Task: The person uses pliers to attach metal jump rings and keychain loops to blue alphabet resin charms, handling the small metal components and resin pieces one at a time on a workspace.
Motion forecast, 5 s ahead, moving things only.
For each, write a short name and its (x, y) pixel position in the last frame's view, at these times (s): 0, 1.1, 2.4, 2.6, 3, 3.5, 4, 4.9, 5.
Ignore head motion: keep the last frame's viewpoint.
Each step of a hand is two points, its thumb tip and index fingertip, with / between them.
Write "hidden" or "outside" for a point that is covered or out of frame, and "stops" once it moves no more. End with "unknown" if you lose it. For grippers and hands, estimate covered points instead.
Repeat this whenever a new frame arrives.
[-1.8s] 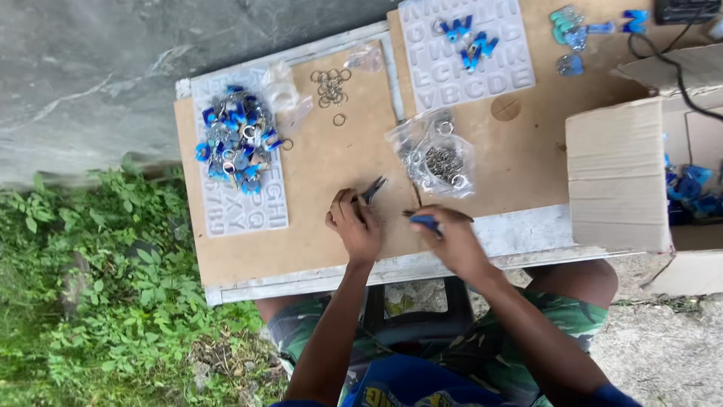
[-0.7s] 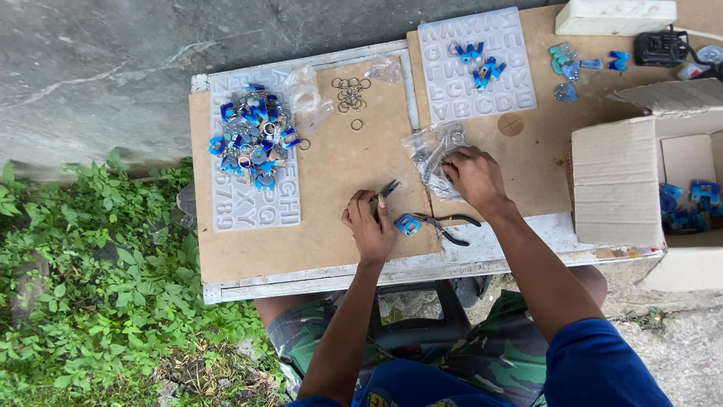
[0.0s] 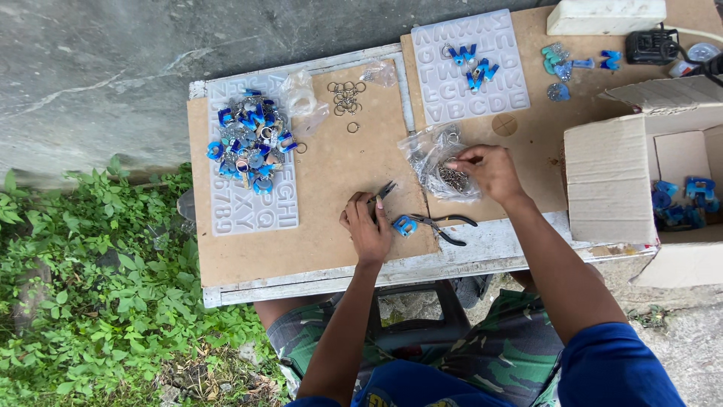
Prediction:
black-handled pliers: (381, 194) (386, 210) stops
black-handled pliers: (430, 220) (430, 220) (440, 229) (441, 224) (453, 211) (462, 207) (450, 210) (440, 202) (440, 201)
metal key ring with chain: (448, 166) (440, 177) (417, 221) (428, 221) (433, 223) (425, 207) (416, 197) stops
left hand: (379, 203)/(373, 196) (418, 207)/(438, 207) (418, 216)/(423, 204) (428, 220)/(435, 207) (433, 218)/(439, 203) (417, 208)/(432, 196) (405, 204)/(421, 197) stops
right hand: (449, 170)/(455, 163) (430, 182)/(441, 177) (437, 238)/(452, 225) (442, 233)/(449, 225) (457, 214)/(441, 222) (474, 220)/(457, 232) (448, 218)/(446, 216) (449, 213)/(452, 210) (450, 213)/(453, 212)

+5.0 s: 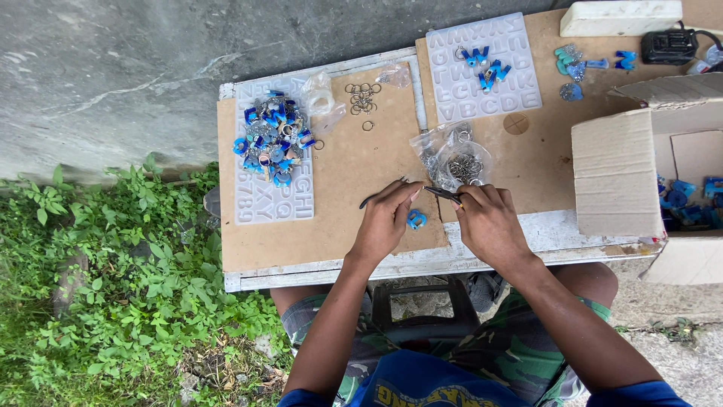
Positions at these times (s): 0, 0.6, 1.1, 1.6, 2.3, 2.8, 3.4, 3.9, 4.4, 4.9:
blue resin letter charm: (416, 219) (416, 219) (417, 218) (413, 211) (412, 211) (415, 199) stops
left hand: (412, 195)/(427, 187) (411, 192)/(426, 184) (428, 226)/(407, 200) (420, 214)/(405, 209) (415, 217)/(411, 187) (435, 194)/(442, 175) (425, 194)/(436, 178) stops
right hand: (456, 206)/(460, 205) (451, 208)/(458, 212) (464, 200)/(475, 203) (453, 203)/(477, 208) (454, 199)/(478, 207) (452, 204)/(473, 208) (457, 201)/(473, 213) (456, 200)/(474, 209) stops

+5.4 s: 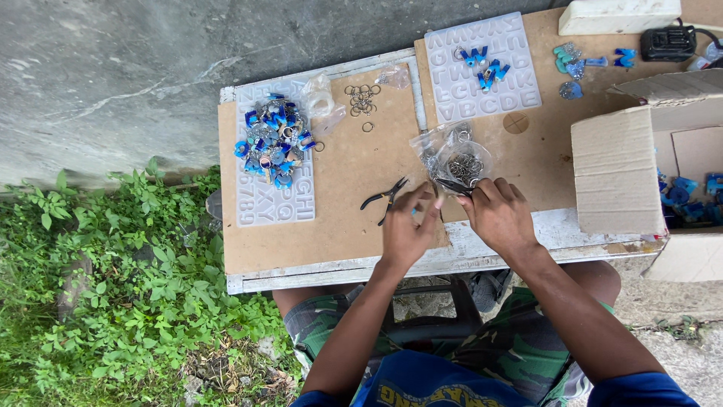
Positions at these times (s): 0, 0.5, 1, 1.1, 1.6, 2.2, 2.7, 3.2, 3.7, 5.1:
black-handled pliers: (392, 192) (390, 194) (372, 188) (382, 187) (419, 195) (416, 194) (415, 195) (420, 201) (397, 198) (429, 202)
blue resin letter charm: (413, 211) (413, 211) (413, 211) (413, 211) (413, 211) (413, 211) (413, 211) (413, 211) (413, 211) (411, 184)
left hand: (436, 199)/(426, 182) (401, 221)/(381, 209) (368, 196)/(375, 202) (376, 196)/(386, 198) (407, 206)/(409, 220) (402, 207)/(407, 220) (401, 207)/(405, 221) (403, 206)/(410, 226) (402, 216)/(391, 218) (403, 198)/(403, 173)

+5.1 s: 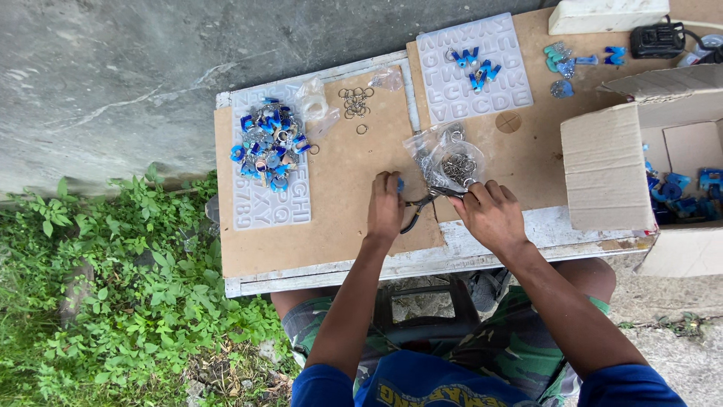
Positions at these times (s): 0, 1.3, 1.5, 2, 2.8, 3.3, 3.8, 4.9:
black-handled pliers: (423, 202) (423, 202) (423, 202) (419, 204) (405, 196) (401, 187) (405, 189) (406, 192)
black-handled pliers: (450, 192) (441, 187) (441, 185) (456, 182) (458, 181) (462, 178) (458, 181) (455, 188)
blue resin letter charm: (399, 184) (405, 187) (409, 187) (428, 190) (433, 183) (429, 179) (432, 186) (430, 193)
left hand: (398, 199)/(398, 173) (394, 196)/(407, 181) (400, 199)/(411, 183) (429, 225)/(398, 196) (405, 212)/(396, 211) (389, 196)/(394, 194) (395, 195)/(400, 195) (393, 200)/(402, 190)
right hand: (454, 196)/(472, 206) (449, 191)/(459, 213) (447, 188)/(457, 205) (454, 186)/(479, 192) (459, 185)/(480, 194) (459, 181)/(482, 189) (459, 185)/(481, 192) (458, 192)/(480, 202)

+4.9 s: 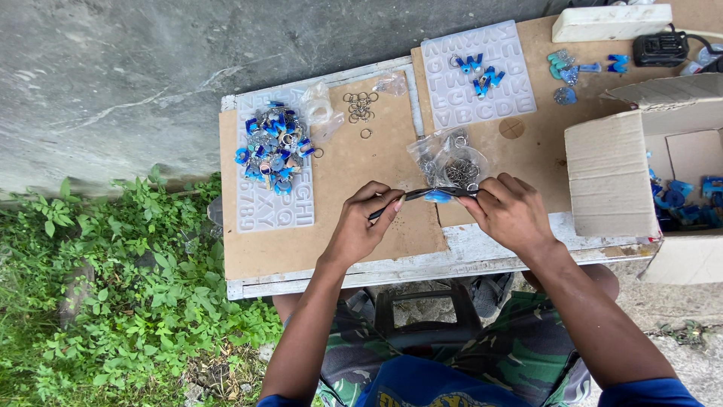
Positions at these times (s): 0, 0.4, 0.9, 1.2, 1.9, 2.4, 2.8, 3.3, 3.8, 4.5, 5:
black-handled pliers: (411, 196) (414, 197) (420, 199) (416, 195) (404, 204) stops
black-handled pliers: (460, 192) (457, 194) (457, 195) (460, 190) (459, 189) (450, 194) (441, 224) (437, 227) (435, 226) (436, 222) (440, 218)
blue resin letter charm: (436, 197) (437, 196) (438, 195) (439, 196) (431, 187) (406, 195) (423, 165) (471, 83) (478, 77) stops
metal key ring with chain: (438, 192) (436, 194) (438, 193) (439, 190) (443, 192) (414, 201) hidden hidden hidden hidden hidden
left hand: (398, 204)/(408, 194) (400, 207)/(406, 196) (409, 209)/(407, 198) (410, 208)/(405, 193) (410, 208)/(401, 187) (415, 198)/(414, 185) (421, 169)/(418, 159) (473, 83)/(465, 84) (460, 77)/(461, 81) (371, 224)/(358, 211) (376, 221)/(361, 213)
right hand: (463, 196)/(484, 207) (466, 198)/(493, 209) (465, 201)/(490, 208) (467, 196)/(492, 205) (458, 192)/(478, 213) (449, 202)/(461, 204) (438, 229)/(452, 227) (437, 232)/(448, 227) (436, 231)/(448, 226) (435, 228)/(447, 223) (526, 236)/(540, 231)

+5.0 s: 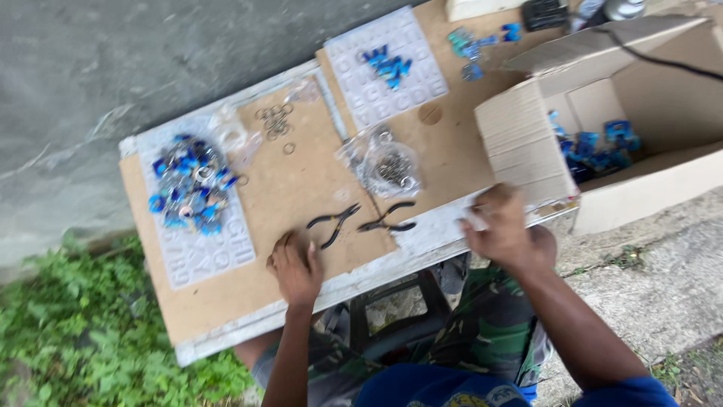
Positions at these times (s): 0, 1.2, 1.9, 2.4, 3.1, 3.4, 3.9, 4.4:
left hand: (314, 244)/(298, 239) (308, 248)/(295, 239) (304, 250)/(292, 244) (330, 262)/(311, 243) (320, 256)/(302, 243) stops
right hand: (459, 223)/(469, 215) (580, 113)/(595, 111) (346, 251)/(333, 246) (375, 237)/(371, 214) (375, 173)/(368, 167) (380, 176)/(379, 171) (386, 165)/(395, 166) (387, 165)/(388, 164)

